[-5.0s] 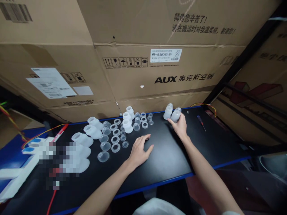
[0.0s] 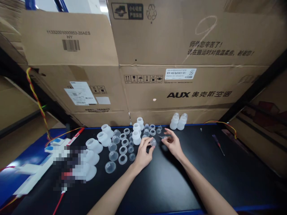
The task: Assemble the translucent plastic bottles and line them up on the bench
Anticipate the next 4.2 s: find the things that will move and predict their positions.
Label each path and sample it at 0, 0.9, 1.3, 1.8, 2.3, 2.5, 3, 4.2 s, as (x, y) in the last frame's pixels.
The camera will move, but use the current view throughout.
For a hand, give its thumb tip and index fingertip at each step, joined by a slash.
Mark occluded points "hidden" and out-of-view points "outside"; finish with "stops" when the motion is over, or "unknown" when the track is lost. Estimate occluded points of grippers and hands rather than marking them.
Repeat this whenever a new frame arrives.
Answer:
translucent bottle body: (137, 139) (137, 139) (137, 139) (137, 139) (137, 139) (137, 139) (137, 139) (151, 152)
clear screw ring: (153, 142) (155, 145) (156, 147) (157, 148) (158, 148) (158, 148) (162, 144) (159, 147)
clear silicone nipple: (163, 138) (156, 145) (157, 146) (157, 148) (157, 147) (156, 147) (160, 143) (161, 145)
left hand: (153, 146)/(154, 139) (156, 149)/(155, 141) (155, 149)/(156, 142) (158, 151)/(157, 143) (154, 147)/(155, 146) (152, 145)/(152, 147) (138, 137)/(137, 137) (159, 155)/(151, 146)
right hand: (161, 140)/(164, 131) (158, 153)/(164, 131) (156, 161)/(164, 135) (159, 155)/(164, 130) (157, 150)/(154, 143) (157, 150)/(155, 143) (160, 145)/(159, 139) (160, 150)/(156, 142)

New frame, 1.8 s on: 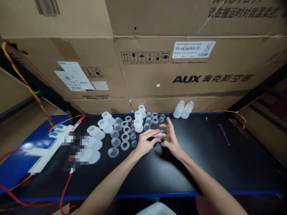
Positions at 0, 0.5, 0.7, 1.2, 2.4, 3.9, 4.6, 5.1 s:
translucent bottle body: (139, 125) (139, 125) (139, 125) (139, 125) (154, 139) (155, 147) (154, 149) (151, 142)
clear screw ring: (160, 136) (161, 136) (161, 136) (165, 132) (161, 135) (161, 134) (160, 137) (155, 130)
clear silicone nipple: (160, 136) (159, 135) (159, 135) (163, 131) (164, 133) (163, 131) (161, 134) (156, 126)
left hand: (161, 138)/(160, 131) (157, 135)/(158, 134) (155, 132)/(155, 134) (140, 125)/(139, 125) (162, 143)/(154, 134) (158, 135)/(160, 137) (156, 135)/(161, 140) (152, 129)/(157, 133)
right hand: (162, 142)/(168, 118) (159, 138)/(157, 131) (160, 137)/(158, 131) (163, 133)/(162, 127) (163, 138)/(159, 130) (164, 134)/(160, 124) (161, 138)/(156, 133) (166, 131)/(162, 129)

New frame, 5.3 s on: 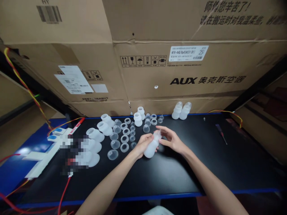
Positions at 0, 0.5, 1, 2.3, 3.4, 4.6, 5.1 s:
translucent bottle body: (152, 148) (154, 150) (156, 144) (154, 139) (154, 141) stops
clear screw ring: (157, 135) (161, 139) (165, 140) (158, 134) (158, 137) stops
clear dome cap: (146, 128) (146, 128) (146, 128) (169, 124) (160, 134) stops
left hand: (155, 135)/(157, 139) (158, 140)/(160, 141) (166, 151)/(161, 138) (160, 141)/(157, 133) (159, 144)/(156, 137) stops
right hand: (159, 141)/(156, 127) (158, 140)/(158, 136) (159, 136)/(165, 141) (171, 123)/(169, 119) (162, 136)/(158, 130) (163, 138)/(160, 130) (163, 138)/(160, 130)

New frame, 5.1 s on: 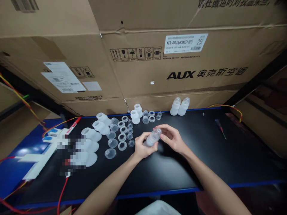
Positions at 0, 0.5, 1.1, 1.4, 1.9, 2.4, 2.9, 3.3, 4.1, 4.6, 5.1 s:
clear dome cap: (157, 133) (157, 133) (157, 133) (156, 134) (156, 135) (157, 136) (158, 135) (159, 136) (162, 136) (159, 133) (162, 127)
right hand: (160, 136)/(156, 128) (159, 137)/(156, 129) (159, 136)/(155, 129) (159, 137)/(155, 129) (158, 138)/(155, 132) (155, 139)/(154, 130) (156, 141)/(155, 124) (156, 139)/(155, 127) (156, 139)/(156, 132) (154, 136)/(157, 131) (157, 131)/(158, 126)

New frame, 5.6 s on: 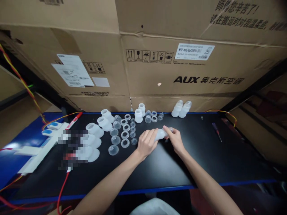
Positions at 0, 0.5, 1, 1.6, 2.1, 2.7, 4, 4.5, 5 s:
translucent bottle body: (159, 134) (165, 126) (194, 115) stops
clear screw ring: (166, 133) (171, 120) (198, 111) stops
clear dome cap: (170, 131) (174, 117) (200, 109) stops
clear screw ring: (154, 119) (154, 119) (154, 119) (157, 133) (154, 126) (156, 127) (161, 133) (160, 132) (156, 130)
clear silicone nipple: (160, 118) (160, 118) (160, 118) (160, 118) (166, 125) (163, 127) (163, 132) (159, 131) hidden
left hand: (156, 137)/(159, 130) (160, 138)/(153, 122) (161, 132)/(159, 122) (159, 135)/(161, 130) (156, 129)/(155, 122) (155, 128)/(156, 124) (162, 134)/(161, 129) (157, 130)/(157, 129) (140, 112)/(141, 114)
right hand: (164, 126)/(164, 133) (167, 128)/(172, 120) (192, 117)/(202, 115) (162, 122)/(160, 118) (166, 120)/(163, 119) (163, 126)/(162, 125) (158, 131)/(157, 130) stops

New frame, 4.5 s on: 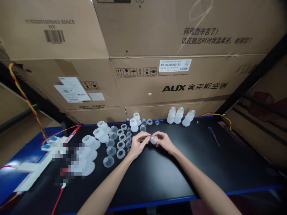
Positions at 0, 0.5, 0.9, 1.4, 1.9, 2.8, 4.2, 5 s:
translucent bottle body: (134, 125) (134, 125) (134, 125) (143, 139) (153, 137) (151, 137) (146, 136) (145, 141)
clear screw ring: (154, 140) (149, 138) (146, 136) (141, 134) (142, 134) (138, 135) (134, 133) (137, 133)
clear silicone nipple: (152, 139) hidden hidden hidden (139, 134) (134, 135) (130, 133) (134, 131)
left hand: (150, 137)/(151, 136) (132, 121)/(134, 123) (134, 119)/(134, 118) (145, 138)/(143, 131) (144, 137)/(141, 130) (141, 137)/(137, 131) (136, 133)/(134, 128) (140, 136)/(137, 128)
right hand: (151, 139)/(151, 138) (150, 138)/(150, 137) (150, 139)/(150, 138) (146, 146)/(148, 134) (153, 134)/(153, 132) (153, 140)/(152, 132) (149, 144)/(150, 133) (150, 142)/(151, 150)

